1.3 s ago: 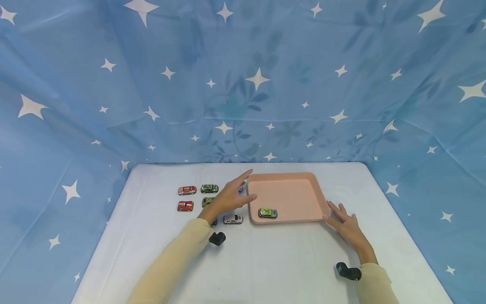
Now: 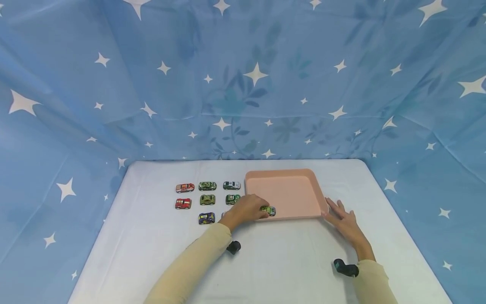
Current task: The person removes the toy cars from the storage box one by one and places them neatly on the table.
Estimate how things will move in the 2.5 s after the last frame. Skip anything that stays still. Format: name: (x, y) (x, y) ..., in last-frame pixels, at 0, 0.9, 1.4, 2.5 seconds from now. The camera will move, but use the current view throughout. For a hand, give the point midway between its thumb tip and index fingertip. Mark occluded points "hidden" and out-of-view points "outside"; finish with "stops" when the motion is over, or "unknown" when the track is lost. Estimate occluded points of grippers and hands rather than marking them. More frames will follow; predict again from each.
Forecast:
lime green and silver toy car: (266, 210) (267, 207) (250, 200) (197, 206)
left hand: (274, 212) (274, 209) (256, 201) (202, 208)

